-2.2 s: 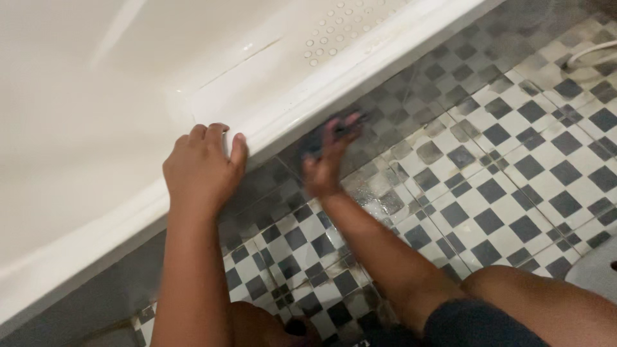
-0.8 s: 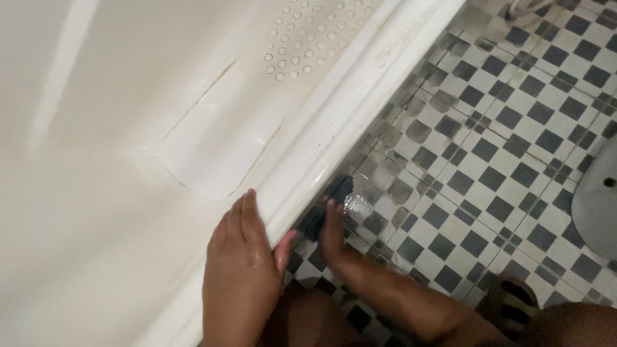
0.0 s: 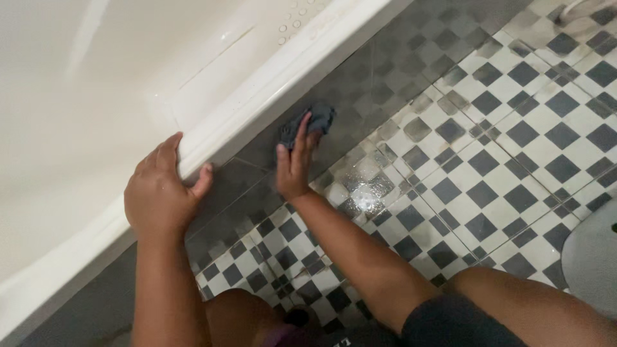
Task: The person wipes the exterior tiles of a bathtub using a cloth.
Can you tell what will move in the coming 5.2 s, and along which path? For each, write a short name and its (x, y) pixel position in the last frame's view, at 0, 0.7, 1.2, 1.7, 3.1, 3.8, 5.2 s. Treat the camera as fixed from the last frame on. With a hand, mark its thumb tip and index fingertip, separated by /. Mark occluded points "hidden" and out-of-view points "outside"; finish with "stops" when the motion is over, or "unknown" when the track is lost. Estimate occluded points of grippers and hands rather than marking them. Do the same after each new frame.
dark blue-grey cloth: (308, 125) (372, 91) (348, 96) (386, 115) (375, 87) (371, 76) (276, 140)
left hand: (209, 163)/(176, 140) (234, 156)/(214, 132) (233, 163)/(208, 142) (239, 159)/(215, 137) (233, 162)/(212, 139) stops
right hand: (287, 142)/(310, 118) (361, 97)/(379, 89) (325, 120)/(343, 93) (392, 112)/(379, 106) (383, 74)/(389, 62) (352, 86)/(375, 77) (264, 169)/(276, 132)

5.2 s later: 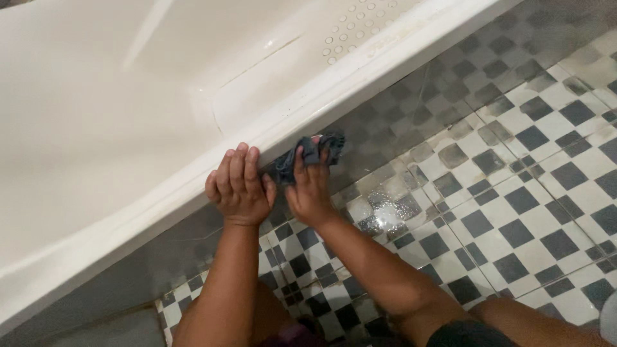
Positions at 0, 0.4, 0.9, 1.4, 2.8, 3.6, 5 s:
dark blue-grey cloth: (308, 154) (413, 110) (408, 112) (352, 124) (410, 130) (405, 145) (325, 155)
right hand: (292, 181)/(309, 148) (396, 117)/(418, 114) (389, 123)/(420, 105) (336, 142)/(359, 108) (402, 136)/(421, 134) (425, 132)/(416, 130) (298, 176)/(325, 149)

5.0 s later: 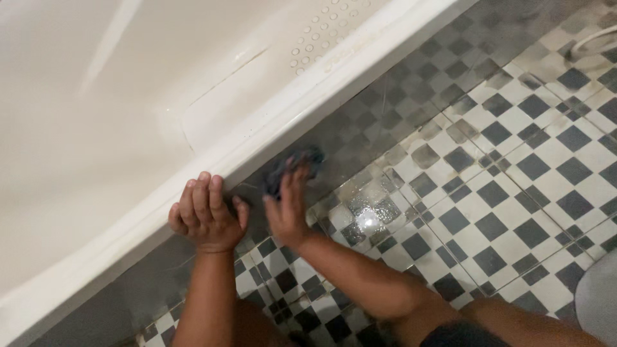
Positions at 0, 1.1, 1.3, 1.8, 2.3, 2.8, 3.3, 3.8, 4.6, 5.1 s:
dark blue-grey cloth: (293, 168) (332, 29) (326, 21) (329, 28) (386, 84) (203, 236) (219, 230) (306, 169) (253, 226) (321, 175)
left hand: (231, 198)/(214, 177) (244, 182)/(226, 164) (236, 182)/(214, 161) (241, 175)/(220, 154) (170, 224)/(143, 199) (92, 261)/(83, 249) (96, 253)/(92, 240) (84, 263)/(85, 243) (96, 268)/(101, 241) (97, 269)/(101, 242)
right hand: (267, 192)/(292, 162) (308, 59)/(310, 43) (311, 48)/(316, 40) (323, 45)/(330, 37) (386, 80)/(386, 56) (205, 262)/(192, 251) (206, 267)/(202, 253) (279, 198)/(306, 175) (247, 243)/(265, 219) (317, 180)/(337, 173)

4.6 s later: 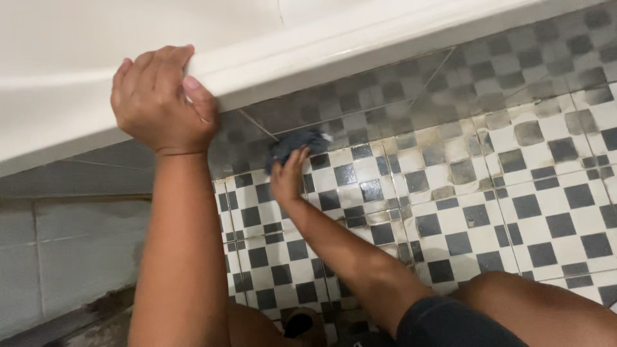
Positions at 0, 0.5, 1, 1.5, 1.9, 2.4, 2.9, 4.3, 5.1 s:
dark blue-grey cloth: (297, 147) (381, 123) (403, 129) (359, 145) (299, 155) (333, 134) (376, 125) (324, 130) (413, 65)
left hand: (184, 79)/(190, 56) (182, 83)/(188, 58) (186, 83)/(191, 57) (188, 82)/(195, 57) (199, 81)/(205, 55) (178, 86)/(188, 52) (190, 84)/(196, 54) (165, 82)/(174, 56) (161, 82)/(169, 60)
right hand: (286, 161)/(311, 145) (376, 127)/(398, 128) (397, 127)/(409, 116) (368, 136)/(364, 131) (309, 143)/(309, 141) (325, 136)/(349, 129) (360, 126)/(378, 114) (326, 141)/(315, 120) (405, 91)/(414, 56)

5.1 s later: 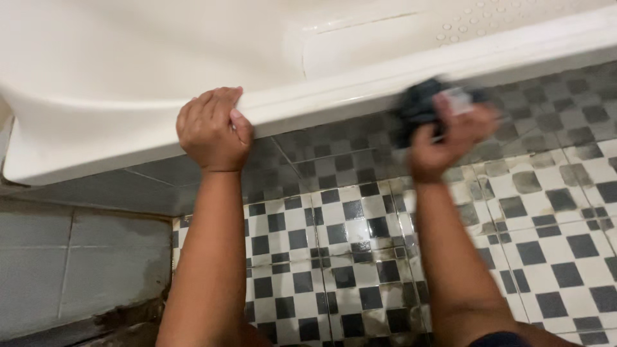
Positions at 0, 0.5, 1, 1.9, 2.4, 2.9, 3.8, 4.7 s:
dark blue-grey cloth: (436, 108) (316, 141) (319, 177) (336, 133) (378, 95) (387, 128) (402, 136) (352, 162)
right hand: (428, 129)/(437, 101) (302, 155)/(289, 144) (317, 196)/(305, 195) (335, 148)/(322, 139) (357, 126)/(347, 122) (370, 148)/(359, 146) (387, 142)/(382, 141) (353, 176)/(334, 172)

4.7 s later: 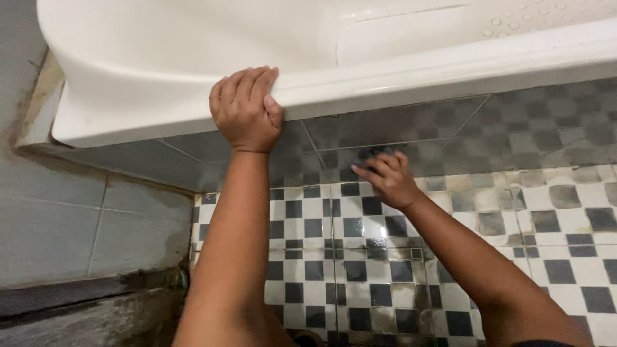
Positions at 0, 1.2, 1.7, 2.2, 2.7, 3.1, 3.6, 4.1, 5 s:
dark blue-grey cloth: (378, 160) (370, 189) (370, 160) (385, 123) (385, 139) (426, 171) (423, 137) (575, 60) (463, 54)
left hand: (269, 96)/(271, 73) (300, 150)/(294, 132) (300, 142)/(292, 123) (319, 113)/(316, 81) (315, 111)/(307, 85) (318, 111)/(308, 85) (316, 116)/(307, 89) (313, 116)/(308, 88) (320, 142)/(302, 102)
right hand: (377, 175)/(359, 168) (361, 201)/(349, 188) (376, 169)/(358, 158) (389, 146)/(373, 138) (379, 160)/(369, 154) (425, 183)/(414, 176) (403, 139)/(396, 137) (545, 89)/(536, 69) (422, 61)/(430, 52)

